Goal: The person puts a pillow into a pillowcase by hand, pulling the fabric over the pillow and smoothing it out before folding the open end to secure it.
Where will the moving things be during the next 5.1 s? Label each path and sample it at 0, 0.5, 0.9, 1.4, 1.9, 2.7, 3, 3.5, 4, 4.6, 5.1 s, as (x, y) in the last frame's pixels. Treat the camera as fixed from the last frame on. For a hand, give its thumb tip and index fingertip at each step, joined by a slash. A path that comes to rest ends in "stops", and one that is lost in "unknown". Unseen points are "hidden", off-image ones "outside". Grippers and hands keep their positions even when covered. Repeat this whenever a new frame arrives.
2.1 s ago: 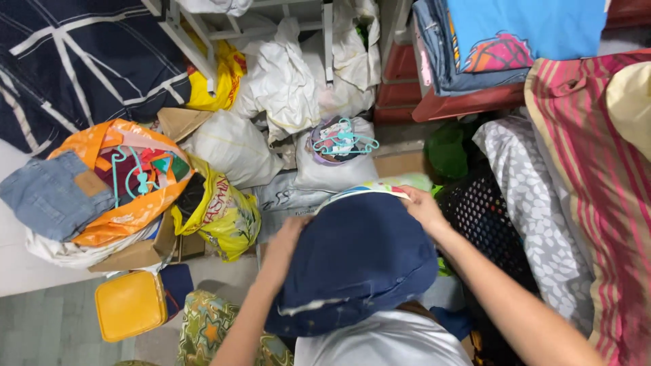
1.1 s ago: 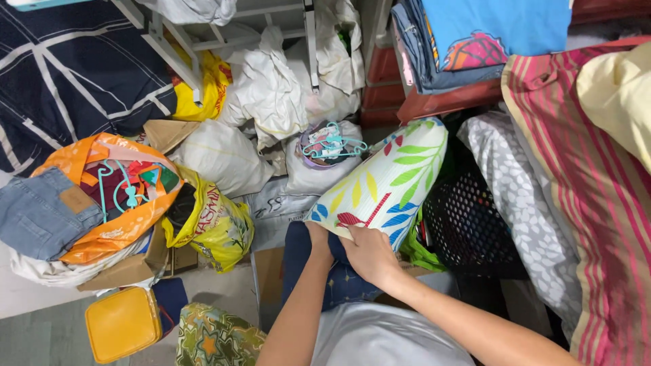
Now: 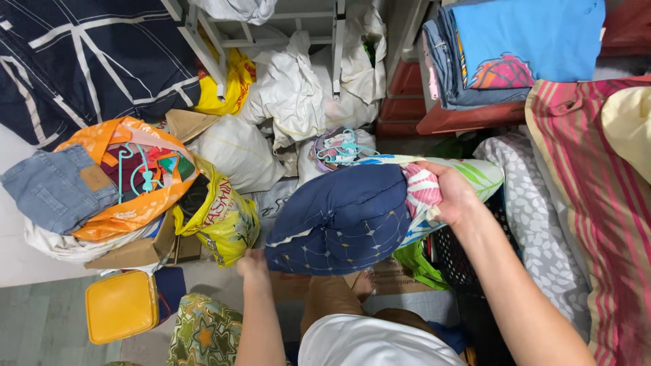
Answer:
navy blue patterned pillow: (341, 220) (345, 158) (374, 156) (339, 158) (335, 169) (331, 220) (368, 251) (363, 270) (336, 278) (332, 310) (325, 326)
white pillowcase with colorful leaf print: (442, 188) (415, 213) (336, 210) (226, 146) (216, 116) (264, 140) (318, 149) (348, 149) (331, 142) (338, 176) (348, 195)
left hand: (242, 246)/(255, 241) (281, 176)/(291, 175) (279, 147)/(294, 141) (302, 119)/(308, 123) (313, 144)/(311, 150) (316, 136)/(316, 140) (372, 192)/(374, 192) (390, 239)/(380, 241) (365, 248)/(355, 251) (359, 284)/(346, 282) (347, 174)/(335, 143)
right hand: (418, 160)/(401, 164) (438, 124)/(422, 130) (451, 147)/(441, 142) (334, 190)/(368, 113) (283, 188)/(293, 152) (336, 139)/(322, 134) (343, 125)/(353, 125) (362, 74)/(378, 85) (334, 129)/(343, 142) (349, 132)/(380, 150) (360, 121)/(368, 146)

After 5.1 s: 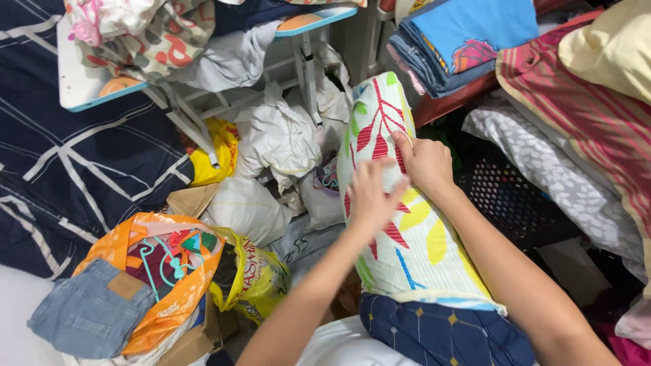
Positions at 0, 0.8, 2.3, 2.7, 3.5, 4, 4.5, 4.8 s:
navy blue patterned pillow: (446, 330) (474, 301) (530, 197) (520, 182) (497, 182) (499, 193) (501, 189) (498, 196)
white pillowcase with colorful leaf print: (407, 203) (470, 126) (519, 78) (514, 65) (507, 65) (507, 75) (513, 69) (506, 71)
left hand: (408, 184)/(384, 161) (351, 107)/(376, 111) outside outside outside outside (414, 50)/(414, 47) (424, 21)/(423, 12)
right hand: (396, 135)/(404, 154) outside/(564, 43) outside outside (483, 21)/(493, 39) (482, 26)/(496, 35) outside outside

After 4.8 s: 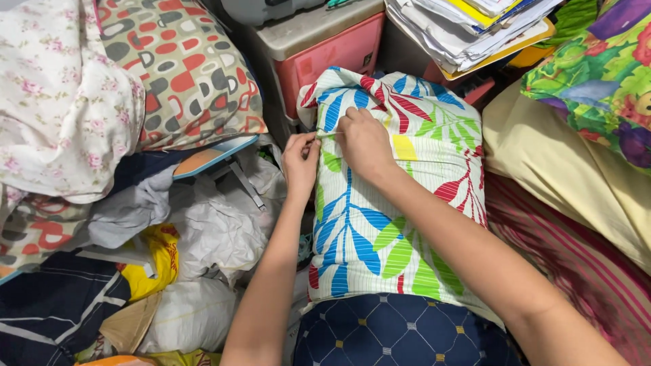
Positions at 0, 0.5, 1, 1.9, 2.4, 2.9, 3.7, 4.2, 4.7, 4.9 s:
left hand: (317, 142)/(315, 134) (314, 149)/(313, 147) (324, 190)/(321, 186) (308, 140)/(310, 142) (318, 144)/(327, 144) (319, 143)/(324, 142) (324, 141)/(324, 136) (324, 142)/(315, 142) (317, 174)/(315, 178) (323, 181)/(318, 185)
right hand: (339, 136)/(342, 133) (335, 147)/(343, 148) (332, 211)/(344, 211) (357, 131)/(366, 129) (383, 135)/(380, 142) (340, 150)/(337, 143) (330, 179)/(337, 177) (353, 117)/(359, 111) (344, 111)/(352, 110) (362, 130)/(373, 119)

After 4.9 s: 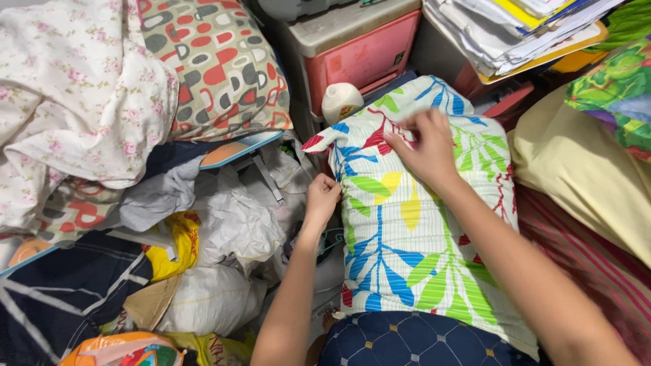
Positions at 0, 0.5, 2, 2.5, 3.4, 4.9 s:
navy blue patterned pillow: (417, 340) (409, 337) (404, 345) (408, 347) (426, 343) (421, 336)
white pillowcase with colorful leaf print: (427, 205) (422, 207) (420, 217) (421, 208) (433, 210) (419, 204)
left hand: (340, 184)/(335, 188) (362, 171)/(362, 156) (347, 143)/(341, 145) (393, 117)/(393, 99) (492, 86)/(490, 86) (488, 116)/(482, 106)
right hand: (387, 139)/(401, 128) (412, 188)/(419, 199) (483, 135)/(496, 149) (491, 114)/(490, 129) (489, 120)/(485, 127) (486, 141)/(478, 139)

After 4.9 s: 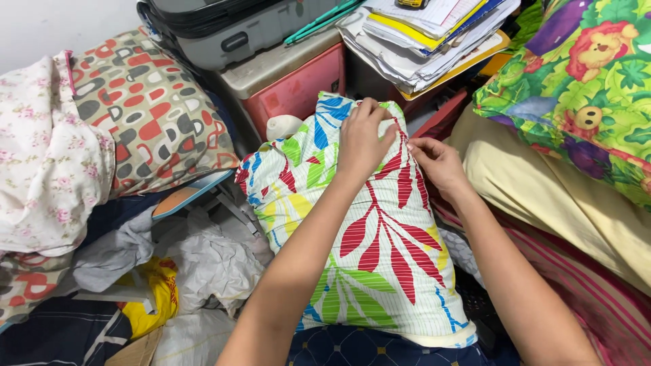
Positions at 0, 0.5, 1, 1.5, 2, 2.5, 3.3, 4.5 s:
navy blue patterned pillow: (381, 348) (388, 346) (359, 348) (360, 346) (354, 346) (369, 354) (376, 363) (382, 355)
white pillowcase with colorful leaf print: (361, 219) (358, 221) (351, 223) (353, 222) (350, 225) (350, 229) (342, 229) (347, 223)
left hand: (395, 128)/(388, 121) (405, 124)/(407, 117) (419, 148)/(415, 141) (369, 104)/(353, 125) (380, 109)/(355, 130) (363, 117)/(345, 131) (402, 160)/(405, 145) (417, 240)/(418, 207)
right hand: (411, 147)/(406, 145) (421, 143)/(422, 143) (421, 143)/(422, 140) (413, 141)/(406, 136) (415, 134)/(415, 134) (408, 143)/(408, 138) (414, 165)/(414, 169) (435, 217)/(415, 218)

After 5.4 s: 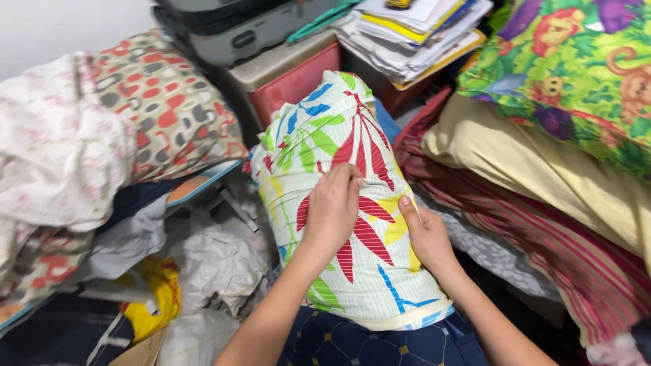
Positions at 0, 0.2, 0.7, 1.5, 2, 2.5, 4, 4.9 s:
navy blue patterned pillow: (381, 342) (373, 346) (366, 347) (399, 324) (366, 325) hidden (329, 280) (312, 254)
white pillowcase with colorful leaf print: (348, 203) (342, 204) (339, 201) (377, 172) (335, 191) (348, 199) (349, 158) (342, 144)
left hand: (358, 182)/(357, 181) (368, 231)/(365, 228) (374, 246)/(372, 241) (318, 148)/(327, 141) (268, 83)/(259, 79) (273, 128)/(273, 125) (255, 80)/(255, 77) (278, 48)/(275, 50)
right hand: (406, 203)/(389, 215) (405, 213)/(397, 223) (400, 128)/(374, 129) (374, 107)/(401, 71) (318, 129)/(321, 100) (288, 114)/(278, 97) (338, 50)/(338, 53) (316, 45)/(290, 31)

